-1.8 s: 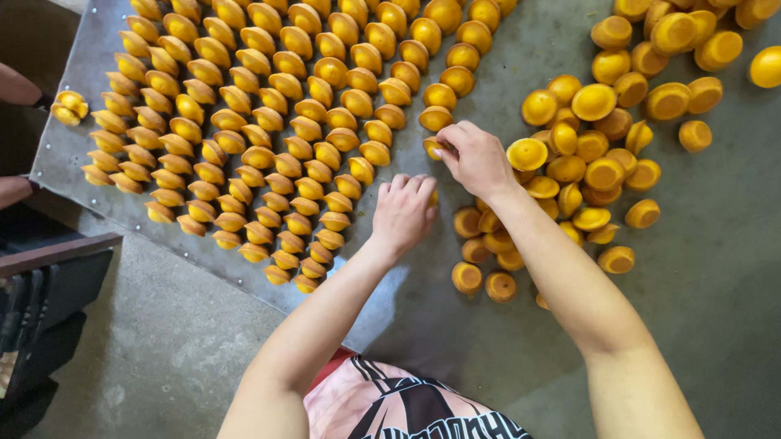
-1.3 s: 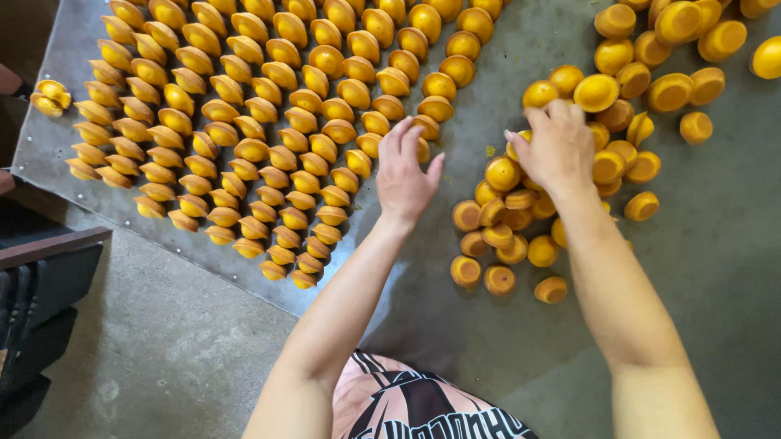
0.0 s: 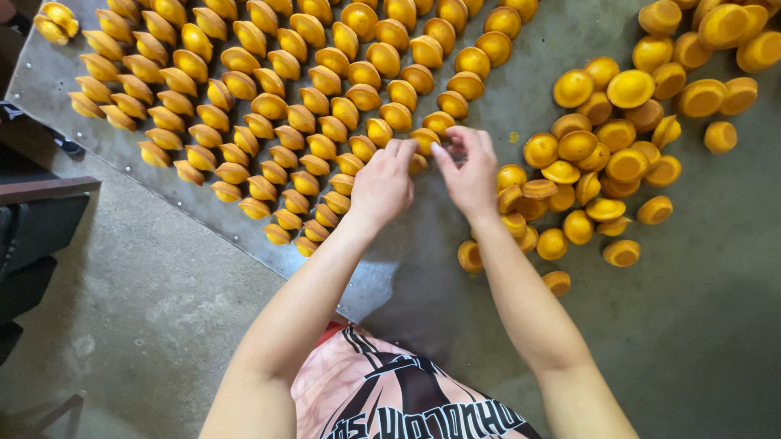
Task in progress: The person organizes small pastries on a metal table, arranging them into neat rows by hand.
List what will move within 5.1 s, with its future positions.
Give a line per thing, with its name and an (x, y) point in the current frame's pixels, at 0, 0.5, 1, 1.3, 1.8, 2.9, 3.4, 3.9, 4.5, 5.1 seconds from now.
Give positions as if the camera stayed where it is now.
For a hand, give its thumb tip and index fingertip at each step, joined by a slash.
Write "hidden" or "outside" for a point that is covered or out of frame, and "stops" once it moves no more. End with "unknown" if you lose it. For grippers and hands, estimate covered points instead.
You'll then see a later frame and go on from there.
small golden pastry: (423, 141) (448, 136) stops
small golden pastry: (416, 163) (436, 158) stops
small golden pastry: hidden (486, 193) (470, 188) (452, 203) (450, 178) (420, 174) stops
small golden pastry: hidden (516, 198) (481, 261) (459, 259) (466, 262) (413, 191) stops
small golden pastry: hidden (525, 230) (525, 230) (525, 230) (525, 230) (536, 213) (428, 221) (410, 195) (398, 210) (398, 210)
small golden pastry: (470, 255) (470, 255) (470, 255) (470, 255) (470, 255) (519, 246) (435, 265) (406, 214) (400, 224) (393, 234)
small golden pastry: hidden (543, 185) (543, 185) (543, 185) (543, 185) (543, 185) (543, 185) (543, 185) (545, 196) (408, 253)
small golden pastry: (533, 259) (533, 259) (533, 259) (533, 259) (533, 259) (533, 259) (533, 259) (533, 259) (560, 255) (437, 294)
left hand: (406, 178)/(417, 150) (448, 184)/(461, 157) (468, 199)/(465, 180) (440, 212)/(447, 196) (435, 172)/(450, 163) (508, 215)/(528, 210) (419, 219)/(425, 205) (403, 191)/(406, 183) (513, 199)/(534, 173) (393, 250)/(408, 238)
right hand: (438, 148)/(451, 134) (500, 210)/(515, 194) (493, 264)/(493, 258) (450, 262)/(465, 260) (461, 258)/(479, 255) (498, 243)/(520, 237) (431, 263)/(444, 253) (402, 215)/(418, 206) (517, 247)/(546, 242) (429, 295)/(440, 277)

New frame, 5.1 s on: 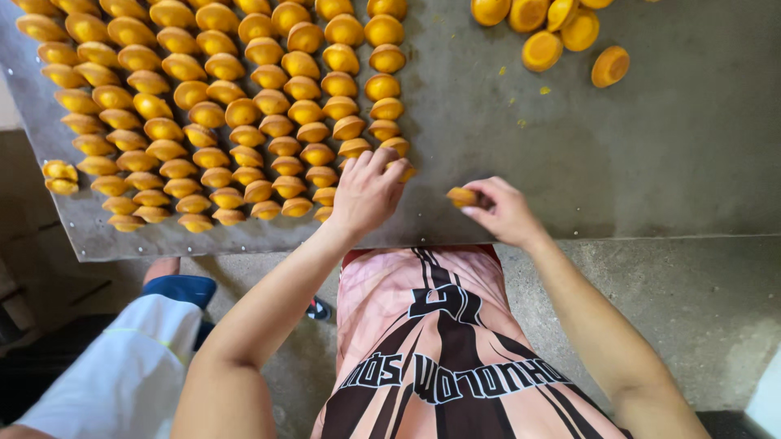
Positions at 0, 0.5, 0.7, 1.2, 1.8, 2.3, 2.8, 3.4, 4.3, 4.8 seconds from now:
small golden pastry: (406, 172) (382, 187) (380, 196) (380, 196) (380, 196) (380, 196) (380, 196) (380, 196) hidden hidden
small golden pastry: (463, 196) (390, 206) (381, 210) (386, 218) (386, 218) (386, 218) (386, 218) (386, 218) hidden hidden
small golden pastry: (489, 9) (489, 9) (489, 9) (489, 9) (484, 37) (420, 252) (397, 240) (372, 227) hidden hidden
left hand: (403, 181)/(409, 161) (375, 183)/(380, 171) (356, 178)/(358, 170) (299, 209)/(292, 200) (254, 254)/(246, 246) (309, 247)/(301, 237) (348, 244)/(341, 232) (357, 178)/(348, 163) outside outside
right hand: (468, 206)/(470, 184) (399, 210)/(411, 195) (391, 214)/(400, 197) (444, 160)/(453, 139) (481, 45)/(504, 14) (427, 243)/(442, 229) (402, 229)/(421, 217) (496, 177)/(503, 164) outside outside

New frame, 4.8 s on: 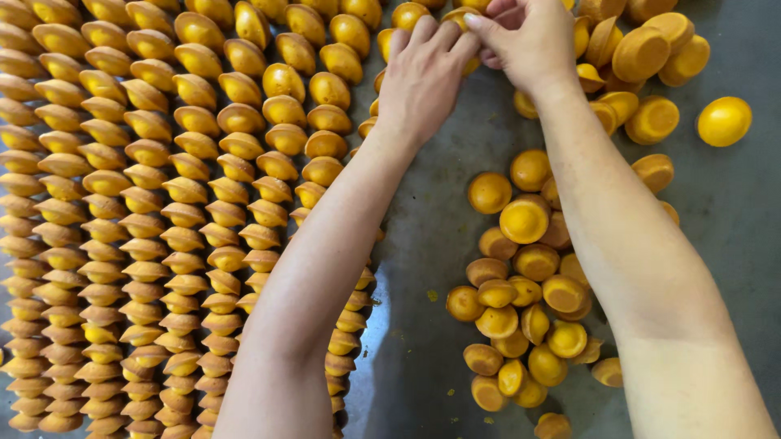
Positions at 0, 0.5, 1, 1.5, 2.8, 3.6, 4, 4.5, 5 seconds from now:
small golden pastry: (461, 21) (431, 51) (431, 51) hidden hidden hidden hidden hidden hidden
small golden pastry: (470, 61) (421, 84) (421, 84) (421, 84) (421, 84) hidden hidden hidden hidden
small golden pastry: hidden (498, 66) (460, 186) (413, 135) (391, 135) (391, 135) hidden hidden hidden
small golden pastry: (489, 193) (489, 193) (449, 227) (451, 234) (387, 169) (369, 179) (369, 179) (369, 179) hidden
small golden pastry: hidden hidden hidden hidden (377, 211) (361, 206) stops
small golden pastry: hidden hidden hidden hidden (481, 206) (419, 214) (380, 198) (380, 175) (380, 175)
small golden pastry: hidden hidden hidden hidden hidden (406, 244) (392, 215) (378, 190) (378, 190)
small golden pastry: hidden hidden hidden hidden hidden hidden hidden (467, 214) (376, 229)
left hand: (460, 61)/(472, 40) (469, 168)/(472, 131) (442, 244)/(448, 205) (479, 227)/(441, 183) (385, 144)/(389, 143) (413, 268)/(396, 241) (389, 234)/(376, 215) (448, 222)/(463, 201) (388, 248)/(375, 220)
right hand: (478, 18)/(493, 15) (485, 76)/(502, 32) (453, 176)/(458, 151) (411, 131)/(431, 104) (383, 182)/(403, 161) (418, 220)/(425, 194) (383, 205)/(395, 186) (478, 233)/(488, 211) (494, 250)/(477, 217)

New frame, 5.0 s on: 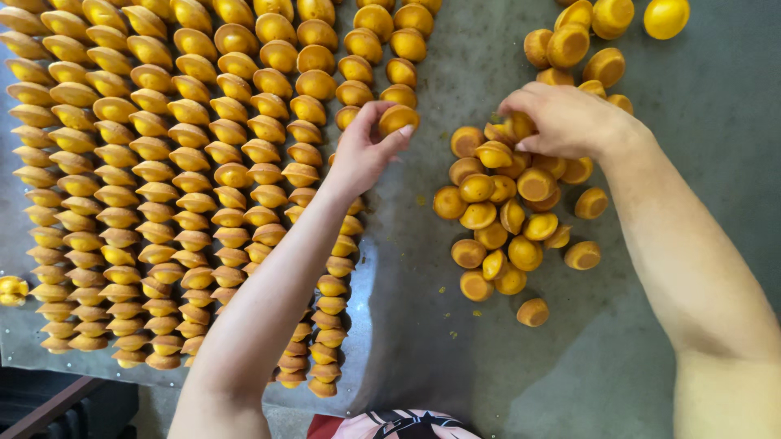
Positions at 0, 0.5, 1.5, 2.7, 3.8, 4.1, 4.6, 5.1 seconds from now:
small golden pastry: (398, 121) (398, 130) (385, 132) stops
small golden pastry: (519, 126) (431, 161) (386, 153) stops
small golden pastry: hidden hidden (497, 198) (383, 174) stops
small golden pastry: hidden hidden hidden (502, 225) (378, 194) stops
small golden pastry: hidden hidden hidden (456, 212) (389, 216) (382, 208) stops
small golden pastry: hidden hidden hidden hidden hidden (453, 226) (409, 239) (387, 223)
small golden pastry: hidden hidden hidden hidden (418, 309) (423, 300) (393, 280) (378, 250)
left hand: (411, 136)/(400, 104) (396, 144)/(397, 113) (481, 179)/(475, 168) (464, 220)/(453, 204) (385, 223)/(386, 206) (440, 311)/(420, 281) (395, 291)/(394, 269) (403, 262)/(404, 244)
right hand: (519, 147)/(505, 113) (430, 170)/(446, 152) (498, 195)/(493, 173) (497, 236)/(502, 205) (422, 194)/(434, 177) (439, 239)/(445, 213) (414, 247)/(412, 227) (427, 220)/(433, 209)

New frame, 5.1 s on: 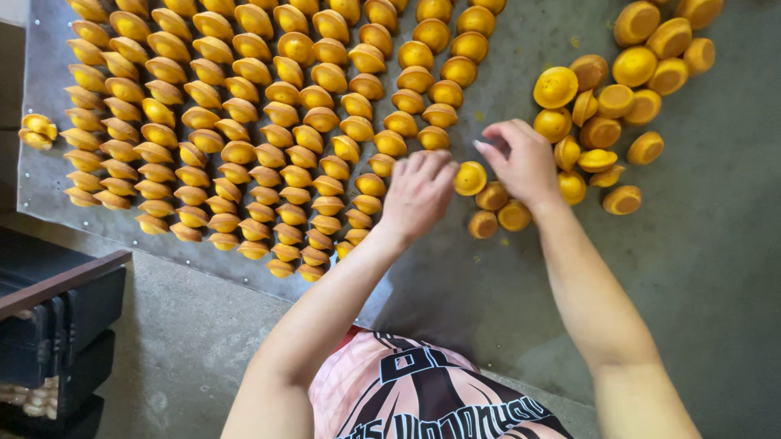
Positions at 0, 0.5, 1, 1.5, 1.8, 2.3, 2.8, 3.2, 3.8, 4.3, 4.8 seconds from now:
small golden pastry: (492, 195) (459, 203) (417, 194) (443, 183) (457, 177) (457, 177) (457, 177) (457, 177) (457, 177) (457, 177) hidden
small golden pastry: (470, 178) (490, 186) (437, 217) (437, 192) (437, 192) (437, 192) (437, 192) (437, 192) (437, 192) (437, 192) hidden
small golden pastry: (514, 216) (514, 216) (514, 216) (514, 216) (500, 229) (471, 246) (437, 215) (437, 200) (431, 185) stops
small golden pastry: hidden (566, 244) (566, 244) (566, 244) (587, 234) (570, 271) (441, 257) (434, 245) (432, 232) stops
small golden pastry: hidden hidden hidden hidden hidden hidden hidden hidden (575, 152) (527, 245) (443, 312)
small golden pastry: hidden hidden hidden hidden hidden hidden hidden hidden (678, 131) (600, 244) (588, 296)
left hand: (446, 184)/(455, 166) (449, 210)/(450, 190) (420, 188)/(410, 166) (392, 189)/(382, 175) (489, 236)/(499, 217) (468, 254)/(474, 236) (429, 213)/(437, 203) (426, 214)/(438, 207) (570, 142)/(555, 108) (512, 239)/(511, 218) (426, 299)/(442, 288)
right hand: (479, 147)/(489, 137) (485, 202)/(498, 177) (435, 224)/(441, 203) (416, 210)/(437, 189) (542, 227)/(572, 217) (562, 267)/(584, 259) (429, 250)/(442, 233) (418, 250)/(444, 223) (649, 118)/(686, 104) (563, 213)/(583, 203) (600, 260)/(590, 263)

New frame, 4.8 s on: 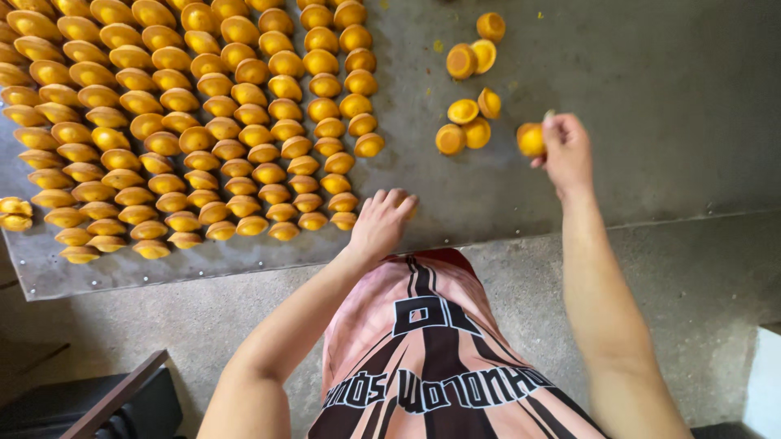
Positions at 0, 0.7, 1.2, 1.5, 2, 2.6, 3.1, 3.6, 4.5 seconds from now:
small golden pastry: (410, 210) (376, 155) (378, 167) stops
small golden pastry: (531, 139) (381, 180) stops
small golden pastry: (450, 139) (450, 139) (450, 139) (449, 138) (382, 192) (398, 205) stops
small golden pastry: (476, 133) (476, 133) (476, 133) (476, 133) (480, 123) (414, 218) (406, 223) (414, 205) (414, 205)
left hand: (404, 218)/(414, 203) (365, 173)/(381, 145) (436, 149)/(438, 129) (454, 151)/(444, 125) (390, 202)/(382, 174) (340, 195)/(336, 168) (300, 242)/(278, 218) (330, 233)/(315, 203) (288, 170)/(265, 136)
right hand: (548, 120)/(542, 130) (384, 180)/(390, 165) (472, 136)/(489, 124) (478, 143)/(491, 121) (480, 122)/(501, 126) (418, 224)/(425, 205) (409, 230)/(417, 209) (411, 223)/(433, 190) (418, 185)/(439, 167)

